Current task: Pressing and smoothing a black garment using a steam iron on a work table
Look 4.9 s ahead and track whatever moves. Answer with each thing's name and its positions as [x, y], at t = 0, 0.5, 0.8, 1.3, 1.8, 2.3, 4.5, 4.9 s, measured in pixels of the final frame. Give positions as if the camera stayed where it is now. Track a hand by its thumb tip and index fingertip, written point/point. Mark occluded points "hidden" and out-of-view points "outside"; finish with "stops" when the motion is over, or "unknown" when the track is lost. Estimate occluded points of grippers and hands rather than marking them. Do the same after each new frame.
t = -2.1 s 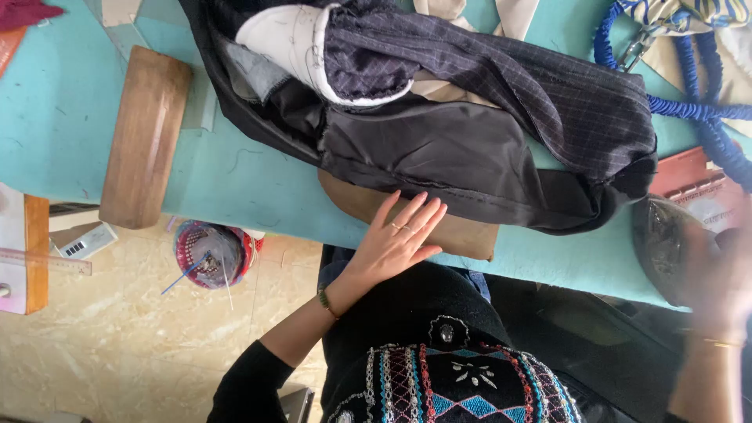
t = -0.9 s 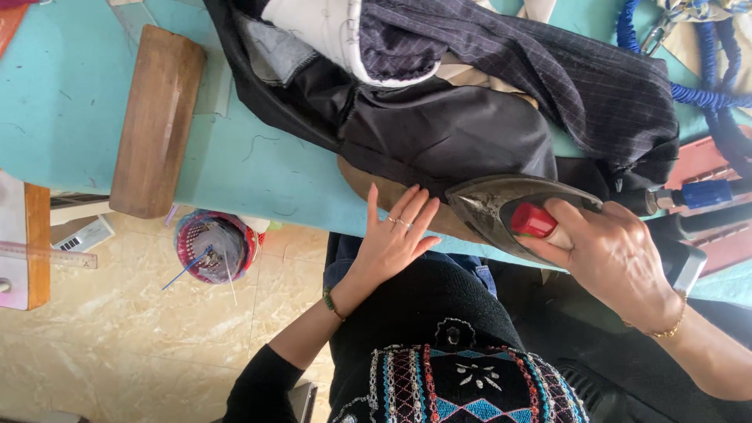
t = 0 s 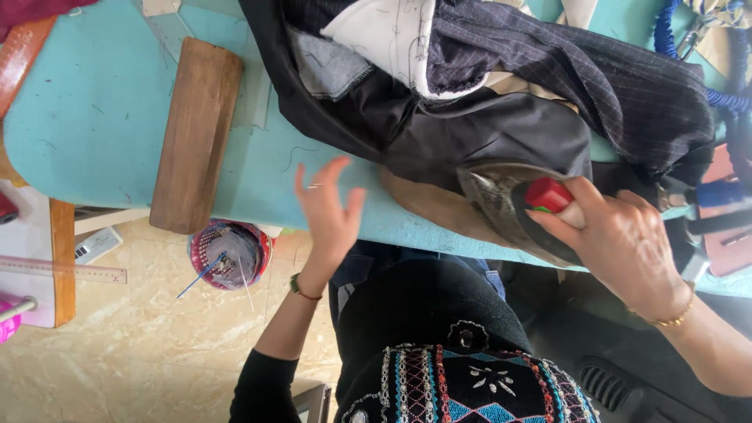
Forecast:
steam iron with red knob: [541, 211] [480, 186] [510, 191] [592, 291] [544, 242] [507, 168] outside outside
dark checked jacket with black lining: [470, 100] [470, 100] [470, 100] [476, 109] [469, 111] [456, 106] [501, 103] [488, 99]
left hand: [359, 186]/[350, 162] [312, 142]/[314, 135] [329, 143]/[323, 134] [400, 146]/[377, 140] [378, 143]/[376, 146] [373, 143]/[372, 152] [408, 146]/[392, 136] [404, 140]/[391, 150]
right hand: [535, 218]/[576, 199] [460, 193]/[504, 178] [493, 200]/[537, 185] [598, 300]/[630, 287] [545, 262]/[586, 239] [495, 168]/[541, 145] [609, 204]/[611, 190] [604, 202]/[610, 203]

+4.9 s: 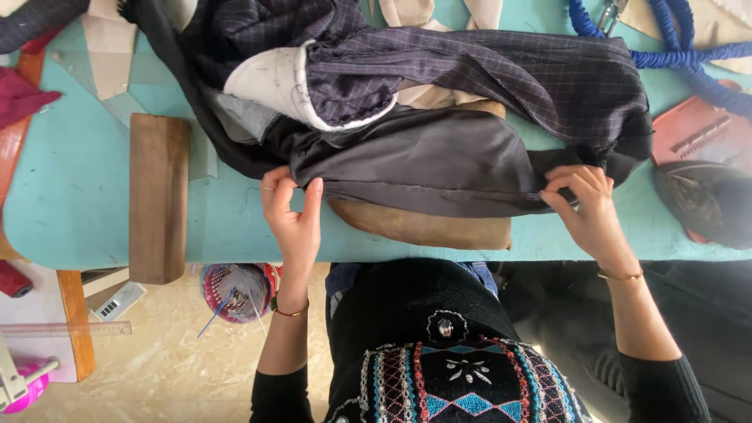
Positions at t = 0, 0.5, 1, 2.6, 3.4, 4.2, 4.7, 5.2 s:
dark checked jacket with black lining: [394, 123] [367, 102] [390, 92] [350, 28] [325, 48] [318, 74] [314, 93] [333, 97]
left hand: [314, 179]/[306, 189] [286, 163]/[282, 166] [311, 31]/[288, 10] outside [273, 8]/outside unknown
right hand: [539, 196]/[544, 195] [655, 175]/[639, 165] [589, 63]/[593, 74] [511, 74]/[557, 38] [373, 115]/[394, 126] unknown

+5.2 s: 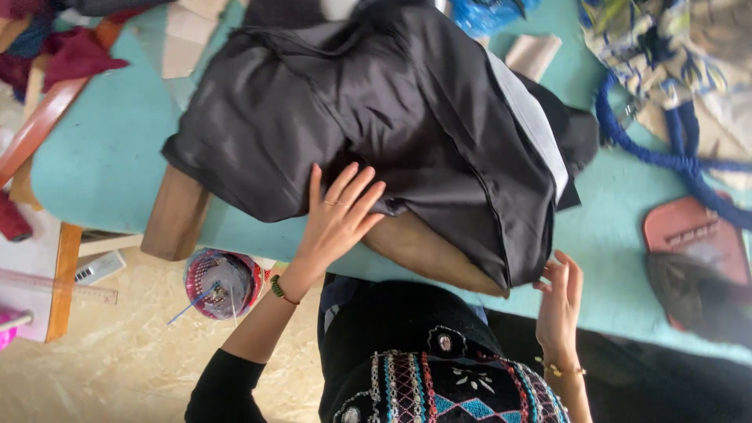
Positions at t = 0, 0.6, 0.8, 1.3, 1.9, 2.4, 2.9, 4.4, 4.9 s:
dark checked jacket with black lining: [388, 129] [395, 134] [395, 135] [397, 159] [406, 163] [420, 158] [418, 160] [345, 46] [285, 109]
left hand: [383, 213]/[383, 186] [375, 206]/[342, 187] [362, 181]/[351, 172] [371, 263]/[357, 258] [397, 68]/[368, 70] [324, 44]/[305, 78] [298, 56]/[289, 91] [193, 73]/[144, 39] [200, 105]/[168, 52]
right hand: [561, 266]/[553, 254] [545, 277]/[523, 262] [541, 269]/[541, 269] [621, 268]/[600, 246] [587, 280]/[570, 257] [596, 273]/[582, 260] [603, 280]/[597, 262] unknown

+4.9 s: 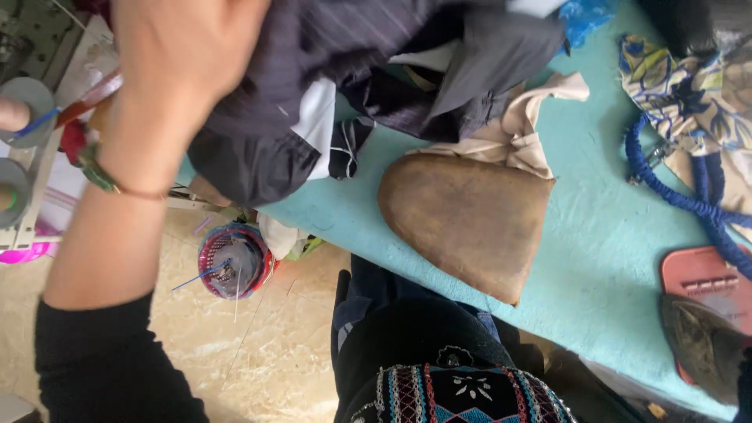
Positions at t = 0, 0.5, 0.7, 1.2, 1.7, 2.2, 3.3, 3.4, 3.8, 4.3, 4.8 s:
dark checked jacket with black lining: [364, 65] [417, 154] [401, 169] [407, 182] [404, 179] [414, 177] [426, 187] [417, 191] [407, 184] [423, 191] [431, 200]
left hand: [303, 42]/outside [401, 292]/[388, 277] [406, 303]/[398, 291] [459, 336]/[460, 311] [449, 215]/[462, 176] [472, 245]/[503, 224] [433, 221]/[438, 158] [426, 221]/[431, 153] [451, 249]/[458, 187] [466, 304]/[488, 256] [492, 326]/[512, 293]

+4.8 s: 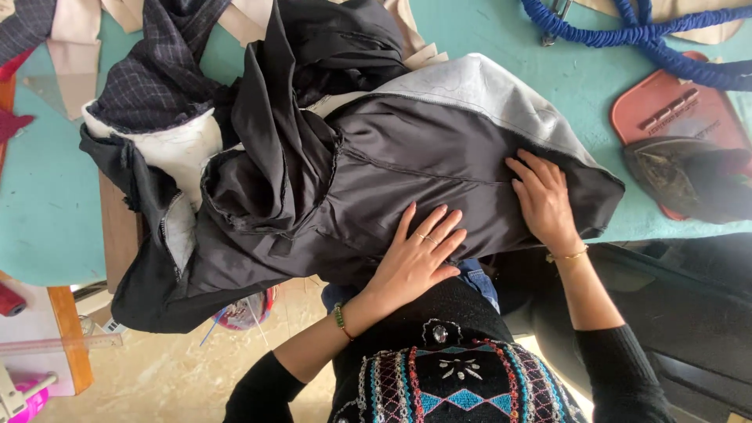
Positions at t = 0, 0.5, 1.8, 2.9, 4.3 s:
steam iron with red knob: [691, 180] [691, 180] [694, 206] [469, 198] [399, 171]
dark checked jacket with black lining: [347, 176] [344, 176] [349, 177] [324, 186] [307, 178]
left hand: [463, 270]/[468, 229] [463, 220]/[447, 174] [469, 225]/[456, 184] [307, 141]/[296, 129] [288, 119]/[280, 131]
right hand: [511, 180]/[507, 159] [471, 201]/[471, 180] [699, 188]/[720, 173] [451, 202]/[489, 181] [375, 178]/[408, 148]

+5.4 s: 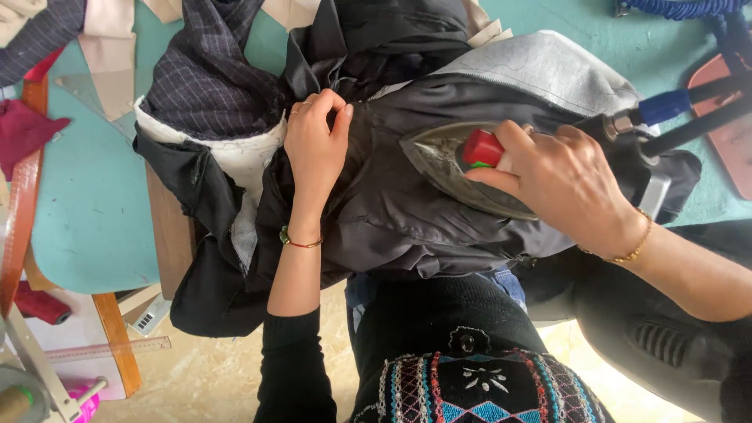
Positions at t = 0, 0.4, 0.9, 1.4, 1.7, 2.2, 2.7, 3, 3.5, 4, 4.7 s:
steam iron with red knob: [488, 168] [546, 192] [517, 178] [491, 171] [479, 163] [483, 168] [484, 166] [451, 153] [499, 169] [713, 218] outside
dark checked jacket with black lining: [376, 165] [382, 163] [379, 165] [374, 168] [369, 164] [369, 166] [368, 165] [364, 166] [376, 160] [380, 167] [420, 157]
left hand: [347, 108]/[339, 119] [346, 110]/[339, 120] [344, 108]/[338, 120] [342, 107]/[336, 120] [342, 105]/[336, 120] [341, 107]/[336, 119] [342, 106]/[336, 117] [340, 104]/[336, 120] [341, 106]/[335, 116] [341, 106]/[337, 110] [428, 89]/[404, 91]
right hand: [472, 177]/[524, 163] [536, 201]/[584, 181] [501, 188]/[550, 164] [474, 177]/[525, 154] [458, 170]/[502, 142] [468, 174]/[514, 154] [468, 171]/[512, 154] [435, 156]/[483, 142] [486, 172]/[530, 157] outside outside

